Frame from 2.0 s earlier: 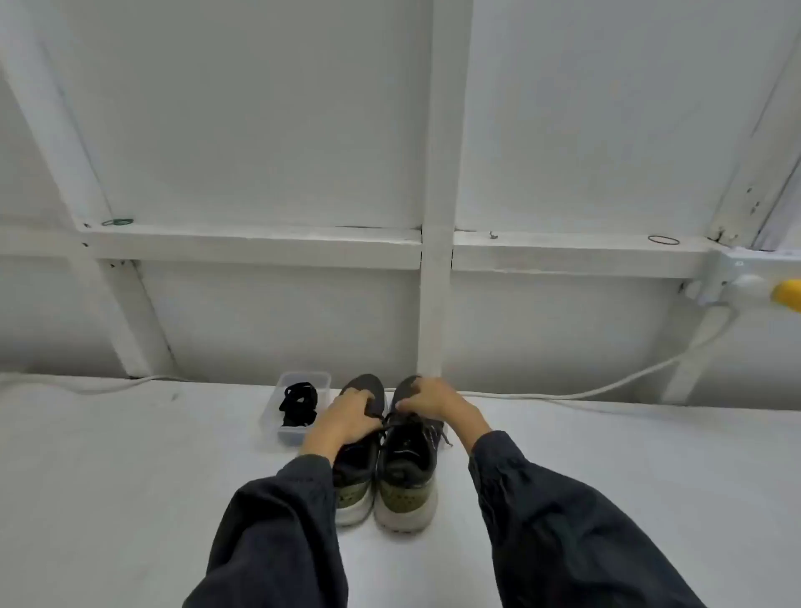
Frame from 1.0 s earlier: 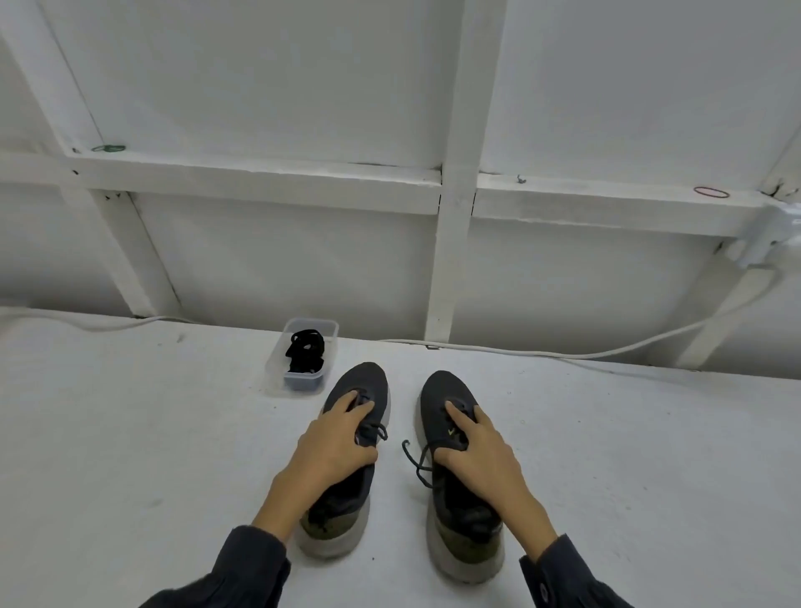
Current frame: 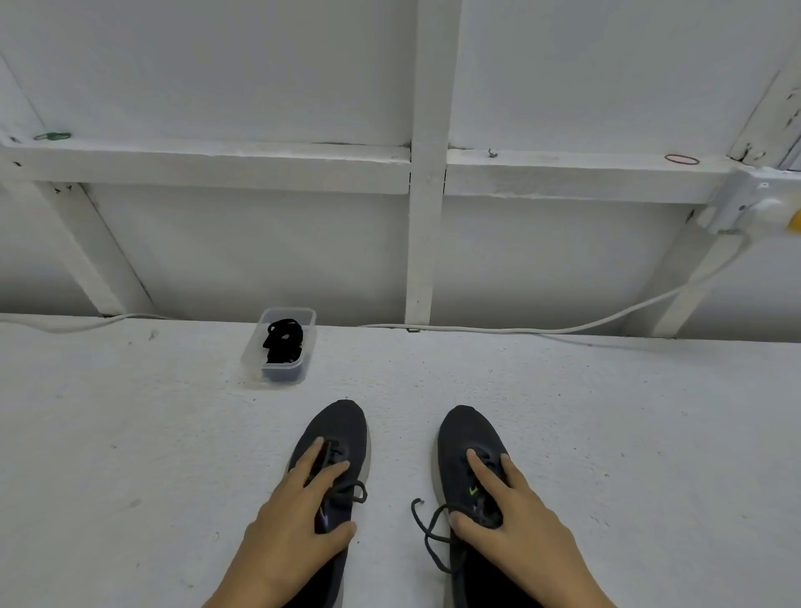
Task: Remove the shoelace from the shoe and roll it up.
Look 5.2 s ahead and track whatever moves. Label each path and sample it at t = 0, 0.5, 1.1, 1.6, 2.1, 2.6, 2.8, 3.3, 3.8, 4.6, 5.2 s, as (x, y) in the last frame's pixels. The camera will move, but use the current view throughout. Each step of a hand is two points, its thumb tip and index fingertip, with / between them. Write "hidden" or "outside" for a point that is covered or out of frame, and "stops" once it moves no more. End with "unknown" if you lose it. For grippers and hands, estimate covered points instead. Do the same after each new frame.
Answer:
clear plastic tub of black laces: (283, 345) (283, 345) (279, 343) (286, 343) (303, 347) (313, 348) (350, 347) (503, 370) (535, 369) (555, 369) (557, 371)
dark gray shoelace: (443, 527) (417, 533) stops
left hand: (358, 513)/(351, 446) (277, 451)/(277, 425) (270, 471)/(273, 446) (272, 469)/(271, 444) (272, 470)/(271, 442) (268, 471)/(270, 444) (273, 468)/(272, 444) (271, 475)/(274, 448) stops
right hand: (448, 510)/(463, 438) (418, 414)/(416, 358) (289, 351)/(309, 364) (343, 342)/(351, 343) (329, 343)/(349, 352) (319, 378)/(337, 330) (366, 372)/(373, 326) (531, 401)/(519, 352) (574, 399)/(544, 356) (599, 399)/(561, 357) (598, 397)/(560, 356)

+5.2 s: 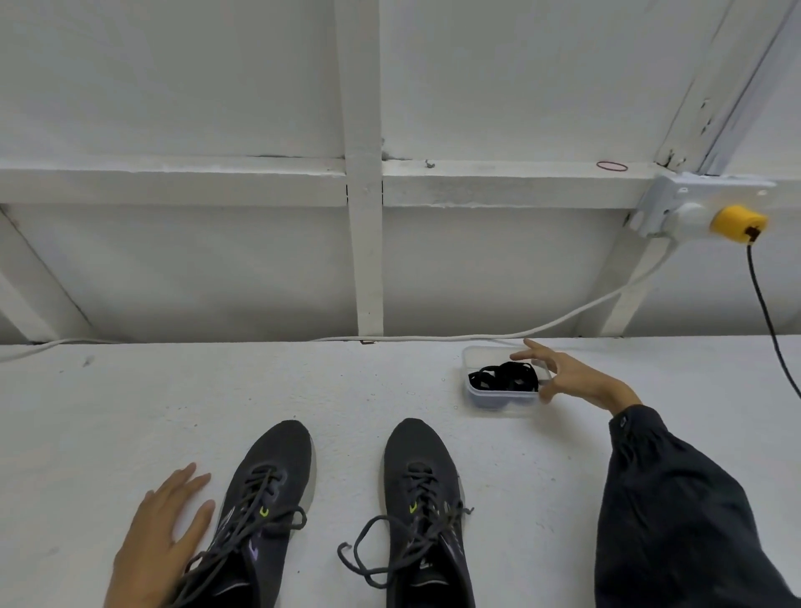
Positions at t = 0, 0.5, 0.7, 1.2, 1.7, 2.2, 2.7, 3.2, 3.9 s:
dark gray sneaker: (257, 521) (257, 521) (246, 564) (259, 561) (262, 557) (235, 502) (199, 520) (192, 524) (192, 524)
dark gray sneaker: (424, 521) (424, 521) (430, 546) (428, 548) (424, 551) (413, 508) (409, 510) (407, 525) (408, 525)
dark gray shoelace: (414, 533) (414, 533) (419, 518) (422, 515) (427, 522) (420, 473) (416, 475) stops
left hand: (211, 504)/(216, 480) (222, 503)/(227, 473) (247, 510)/(242, 473) (251, 508)/(250, 468) (229, 584)/(260, 494) (203, 519)/(227, 452) (173, 532)/(199, 463) (388, 535)/(381, 511) (386, 505)/(384, 511)
right hand: (543, 401)/(508, 362) (455, 486)/(463, 431) (419, 510)/(431, 454) (419, 498)/(428, 452) (428, 588)/(412, 491) (420, 502)/(405, 450) (419, 505)/(405, 454) (412, 519)/(403, 463) (437, 489)/(427, 481)

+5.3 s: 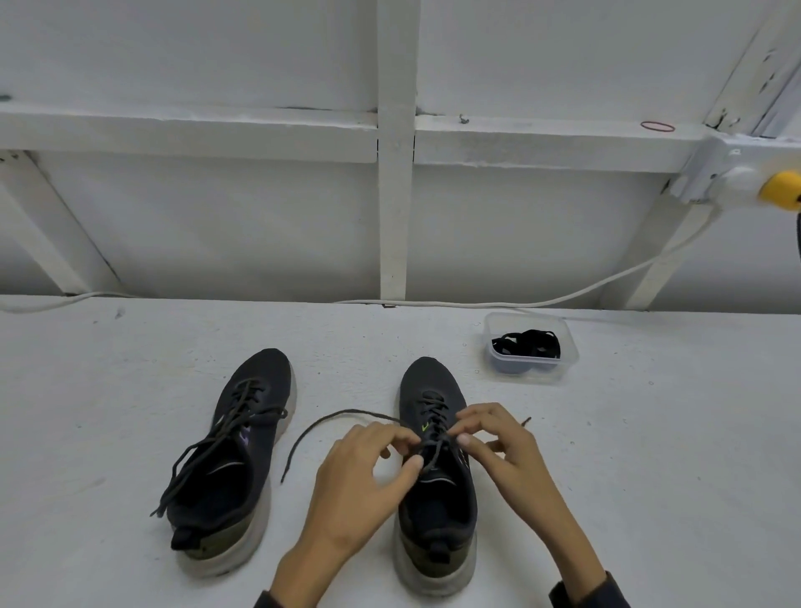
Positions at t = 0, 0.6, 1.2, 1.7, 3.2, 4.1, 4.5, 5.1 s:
dark gray shoelace: (433, 438) (445, 431) (444, 435) (440, 438) (444, 423) (446, 432) (438, 429) (452, 412)
left hand: (420, 460)/(419, 449) (417, 463)/(420, 456) (438, 456)/(438, 433) (433, 446)/(433, 436) (424, 448)/(430, 438) (439, 440)/(442, 440) (425, 440)/(426, 451) (407, 415)/(408, 428)
right hand: (458, 433)/(449, 435) (512, 399)/(504, 393) (450, 467)/(454, 454) (442, 457)/(444, 441) (483, 392)/(479, 391) (443, 458)/(442, 427) (445, 444)/(447, 441) (486, 416)/(485, 417)

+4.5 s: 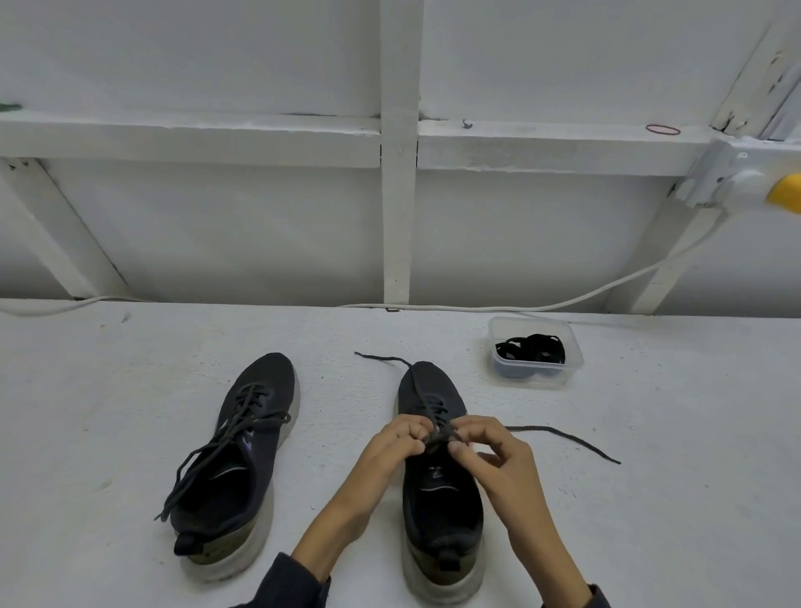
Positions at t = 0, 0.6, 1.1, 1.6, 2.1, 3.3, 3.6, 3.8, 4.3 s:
dark gray shoelace: (441, 435) (455, 419) (448, 418) (439, 434) (438, 435) (449, 438) (455, 431) stops
left hand: (427, 447)/(429, 457) (410, 421)/(410, 434) (374, 390)/(375, 404) (309, 392)/(318, 412) (399, 439)/(409, 415) (438, 459)/(432, 417) stops
right hand: (447, 450)/(450, 447) (489, 422)/(488, 424) (499, 422)/(506, 422) (542, 414)/(536, 400) (488, 455)/(476, 455) (458, 453)/(457, 461) (475, 412)/(474, 422) (456, 436)/(462, 454) (459, 445)/(467, 459)

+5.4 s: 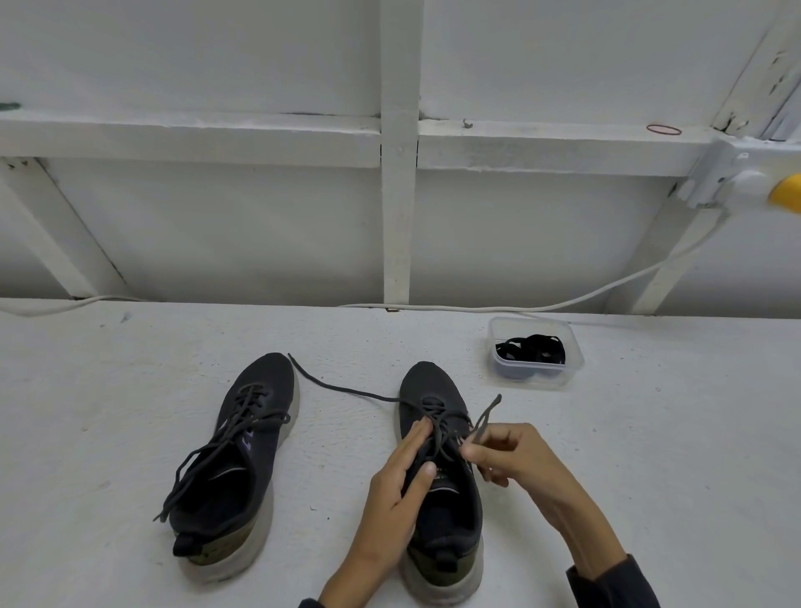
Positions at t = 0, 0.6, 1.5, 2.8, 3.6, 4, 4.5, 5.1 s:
dark gray shoelace: (454, 432) (453, 430) (452, 424) (432, 426) (421, 419) (423, 419) (421, 418) (416, 420)
left hand: (436, 461)/(429, 417) (435, 462)/(429, 419) (436, 462)/(430, 420) (423, 441)/(419, 455) (378, 392)/(380, 414) (402, 416)/(399, 432) (397, 413)/(394, 433) (369, 400)/(375, 415)
right hand: (458, 451)/(464, 460) (462, 435)/(469, 446) (474, 417)/(474, 446) (443, 447)/(444, 415) stops

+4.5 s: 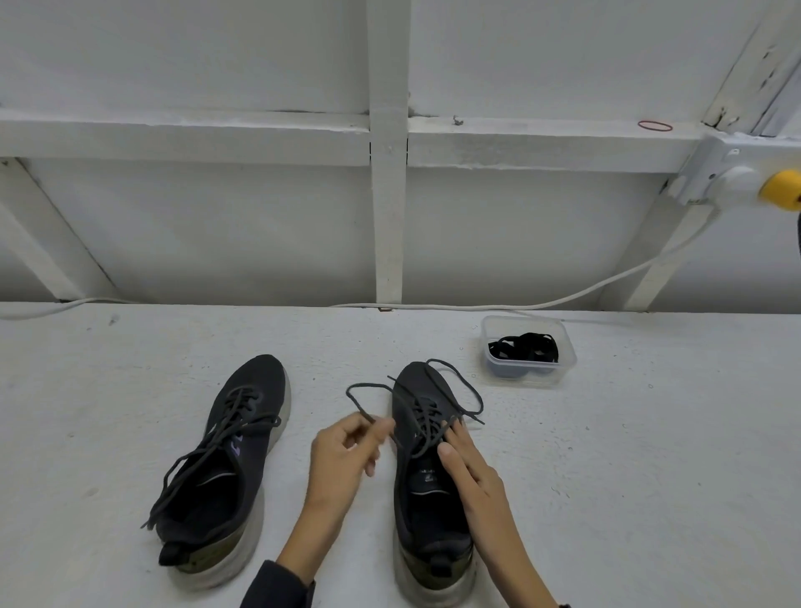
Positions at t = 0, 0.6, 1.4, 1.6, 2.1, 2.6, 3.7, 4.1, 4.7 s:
dark gray shoelace: (413, 420) (407, 422) (413, 424) (414, 426) (415, 421) (429, 420) (436, 422) (442, 424) (453, 410)
left hand: (389, 415)/(386, 436) (360, 402)/(366, 417) (404, 430)/(406, 441) (394, 431)/(401, 443) (366, 426)/(379, 466) (435, 463)/(416, 418) (423, 461)/(417, 418) stops
right hand: (437, 449)/(437, 414) (436, 446)/(438, 418) (433, 449)/(436, 417) (438, 450)/(439, 415) (455, 440)/(440, 428) (444, 431)/(444, 438) (452, 428)/(456, 438) (449, 441)/(458, 451) (479, 396)/(484, 412)

